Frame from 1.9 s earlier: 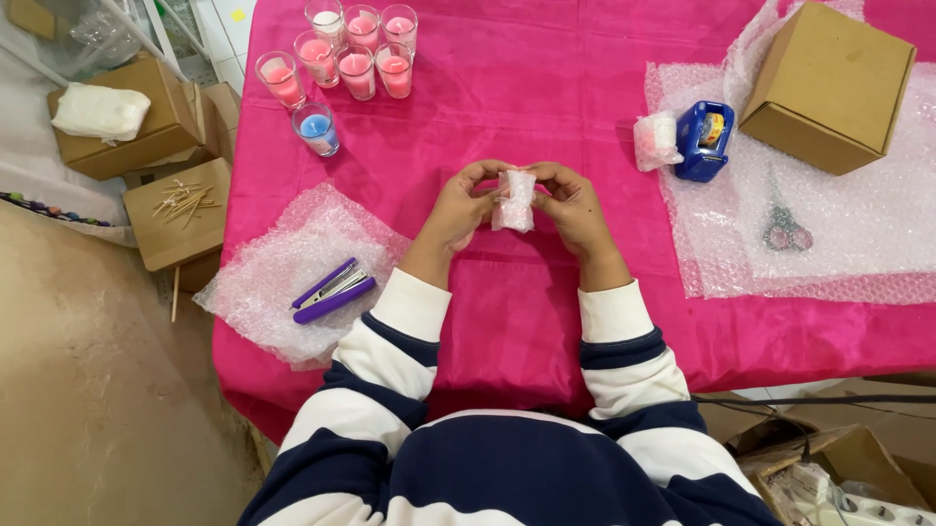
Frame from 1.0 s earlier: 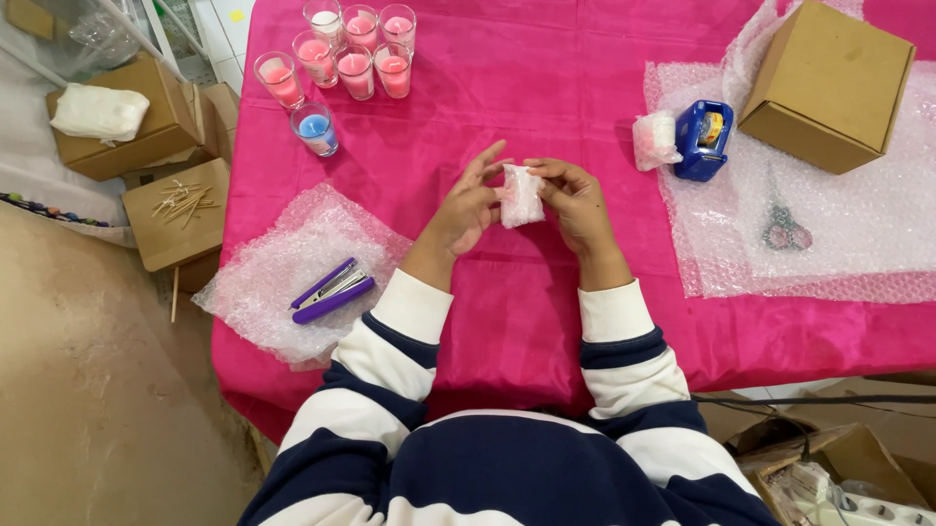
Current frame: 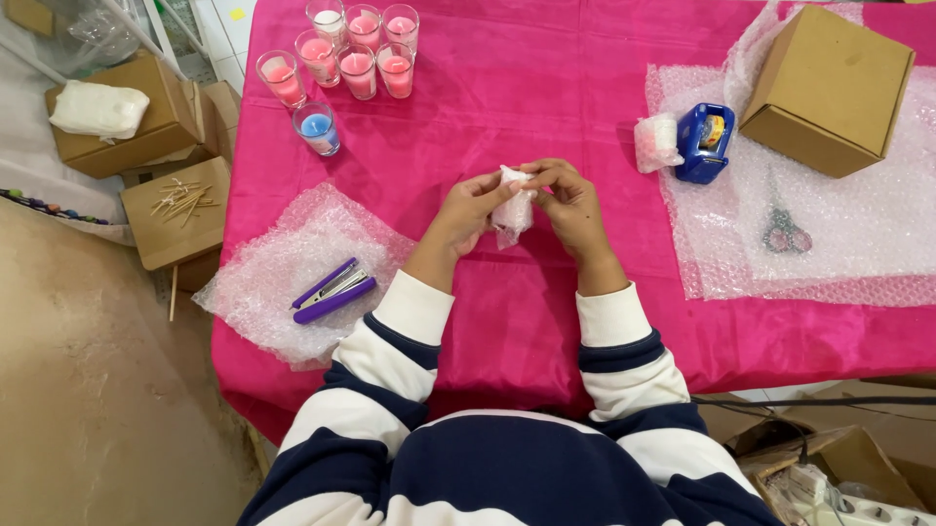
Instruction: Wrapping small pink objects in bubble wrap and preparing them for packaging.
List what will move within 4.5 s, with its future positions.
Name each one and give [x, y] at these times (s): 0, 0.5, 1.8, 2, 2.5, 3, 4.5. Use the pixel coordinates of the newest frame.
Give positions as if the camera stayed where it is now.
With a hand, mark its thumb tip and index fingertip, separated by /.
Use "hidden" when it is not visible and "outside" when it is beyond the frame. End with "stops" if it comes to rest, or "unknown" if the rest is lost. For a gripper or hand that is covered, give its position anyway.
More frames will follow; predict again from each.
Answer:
left hand: [518, 184]/[517, 173] [523, 188]/[522, 168] [497, 172]/[499, 174] [503, 175]/[502, 175] [497, 178]/[496, 175] [500, 171]/[498, 175] [514, 184]/[511, 164]
right hand: [522, 192]/[522, 183] [525, 186]/[535, 169] [519, 195]/[506, 193] [517, 192]/[510, 195] [508, 206]/[513, 197] [508, 204]/[508, 196] [533, 185]/[522, 187]

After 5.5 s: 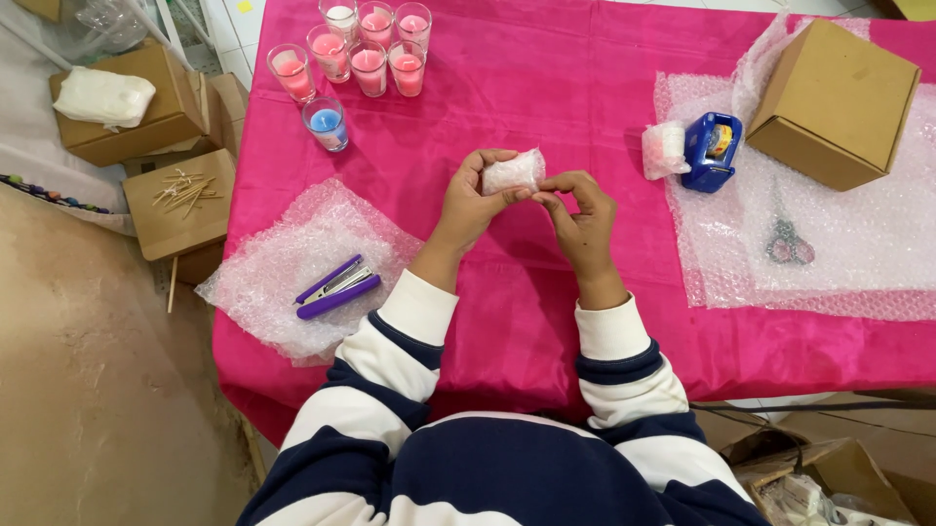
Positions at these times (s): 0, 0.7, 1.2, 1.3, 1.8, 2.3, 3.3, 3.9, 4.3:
left hand: [534, 193]/[514, 156] [523, 183]/[508, 158] [541, 205]/[513, 149] [543, 216]/[526, 156] [548, 207]/[527, 148] [542, 205]/[515, 144] [540, 212]/[529, 181] [539, 214]/[521, 190] [541, 210]/[526, 179]
right hand: [533, 192]/[541, 185] [535, 185]/[550, 163] [547, 182]/[546, 181] [538, 187]/[536, 189] [535, 192]/[541, 166] [534, 195]/[555, 156] [536, 196]/[535, 179] [537, 198]/[533, 194] [537, 197]/[556, 157]

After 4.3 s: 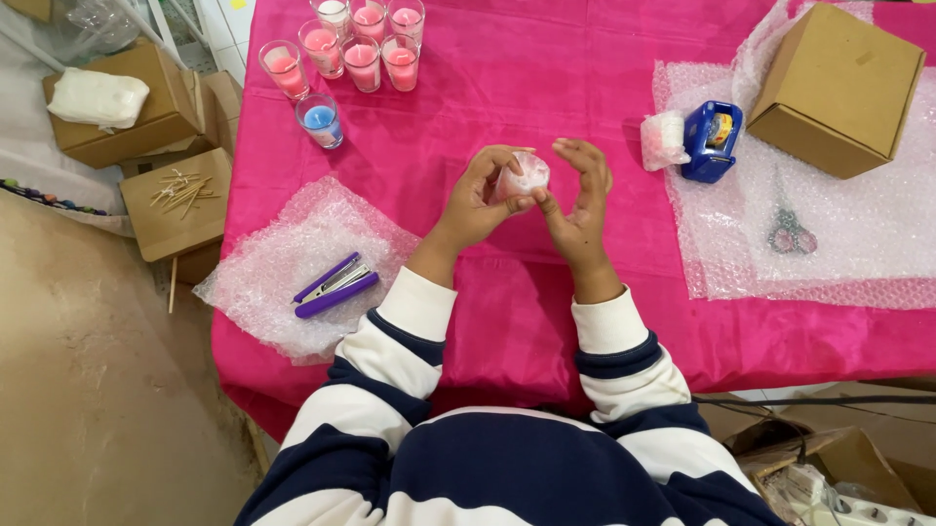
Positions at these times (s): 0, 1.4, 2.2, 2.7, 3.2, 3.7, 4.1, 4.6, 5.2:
left hand: [539, 203]/[523, 172] [519, 181]/[522, 158] [508, 172]/[507, 170] [524, 184]/[521, 171] stops
right hand: [534, 190]/[553, 149] [541, 188]/[553, 164] [524, 195]/[557, 147] [532, 183]/[535, 181] [529, 184]/[533, 177] [754, 128]/[749, 125] [725, 137]/[729, 150] [730, 138]/[733, 144] [724, 157]/[732, 160]

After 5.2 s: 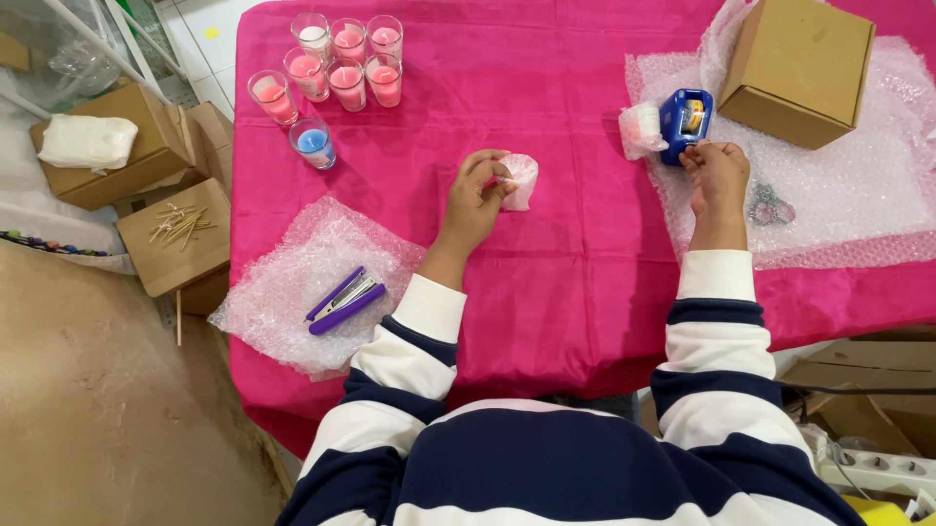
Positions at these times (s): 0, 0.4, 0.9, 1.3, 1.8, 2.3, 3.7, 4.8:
left hand: [514, 183]/[507, 181] [515, 183]/[508, 181] [511, 185]/[504, 181] [506, 180]/[502, 175] [497, 179]/[502, 189] [495, 170]/[498, 173] [493, 162]/[491, 168] [489, 160]/[490, 165]
right hand: [701, 141]/[709, 144] [698, 147]/[696, 152] [701, 157]/[698, 160] [642, 118]/[649, 115] [533, 171]/[509, 121] [521, 170]/[504, 111] [513, 176]/[498, 131] [511, 171]/[506, 119]

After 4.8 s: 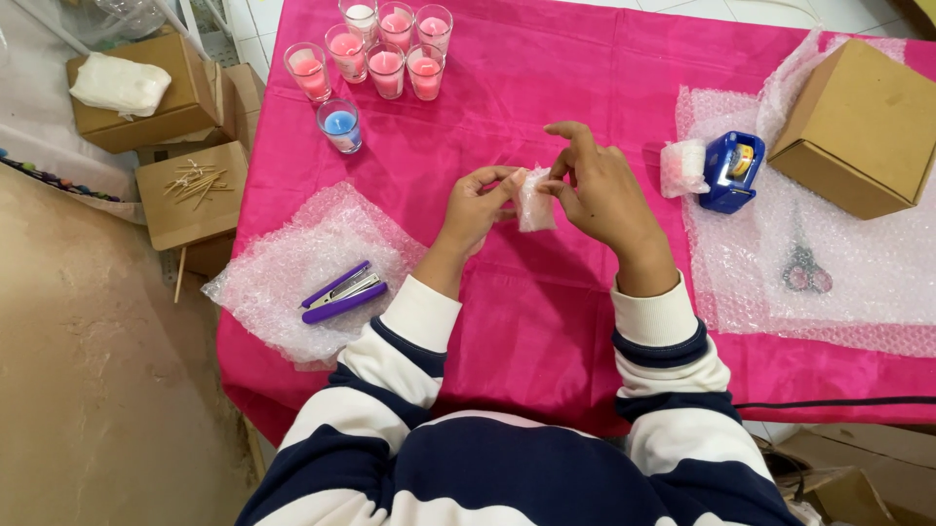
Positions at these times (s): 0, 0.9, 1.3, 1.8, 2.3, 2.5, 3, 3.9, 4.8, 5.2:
bubble-wrapped pink candle: [535, 200] [532, 203] [532, 203] [545, 209] [605, 232] [675, 232] [688, 208] [696, 207] stops
left hand: [522, 172]/[522, 177] [527, 186]/[518, 183] [527, 205]/[516, 152] [541, 228]/[533, 166] [555, 221]/[545, 165] [554, 218]/[546, 174] [534, 189]/[532, 167] [523, 185]/[524, 169] stops
right hand: [544, 188]/[548, 134] [546, 186]/[548, 151] [557, 197]/[551, 143] [560, 222]/[555, 171] [601, 236]/[623, 207] [664, 226]/[707, 211] [666, 216]/[715, 205] [676, 212]/[727, 195] [678, 212]/[722, 197] [667, 216]/[722, 196]

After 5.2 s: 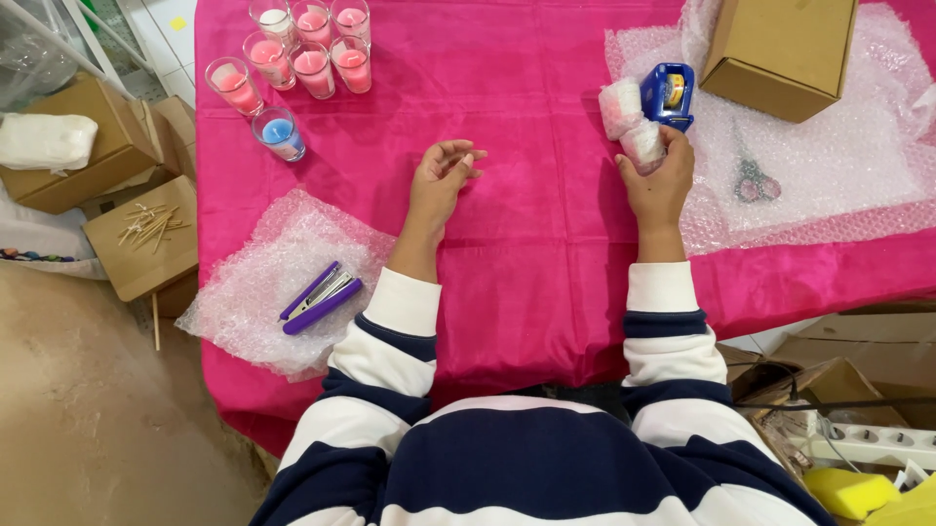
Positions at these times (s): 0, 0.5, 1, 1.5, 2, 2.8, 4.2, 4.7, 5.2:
purple stapler: [320, 298] [320, 298] [320, 298] [320, 298] [320, 298] [323, 295] [291, 292] [305, 289] [294, 295]
small bubble wrap sheet: [291, 281] [291, 281] [291, 281] [291, 281] [291, 281] [289, 289] [438, 146] [472, 167] [472, 87]
left hand: [470, 160]/[469, 144] [470, 160]/[469, 144] [471, 161]/[470, 145] [469, 160]/[469, 144] [405, 145]/[401, 123] [335, 316]/[312, 280] [312, 311]/[281, 275] [346, 320]/[295, 266] [466, 191]/[437, 130]
right hand: [617, 160]/[663, 129] [616, 159]/[669, 125] [623, 154]/[660, 132] [617, 159]/[664, 130] [650, 133]/[695, 111] [354, 300]/[339, 277] [443, 207]/[446, 201] [439, 216]/[440, 206] [430, 195]/[449, 179]

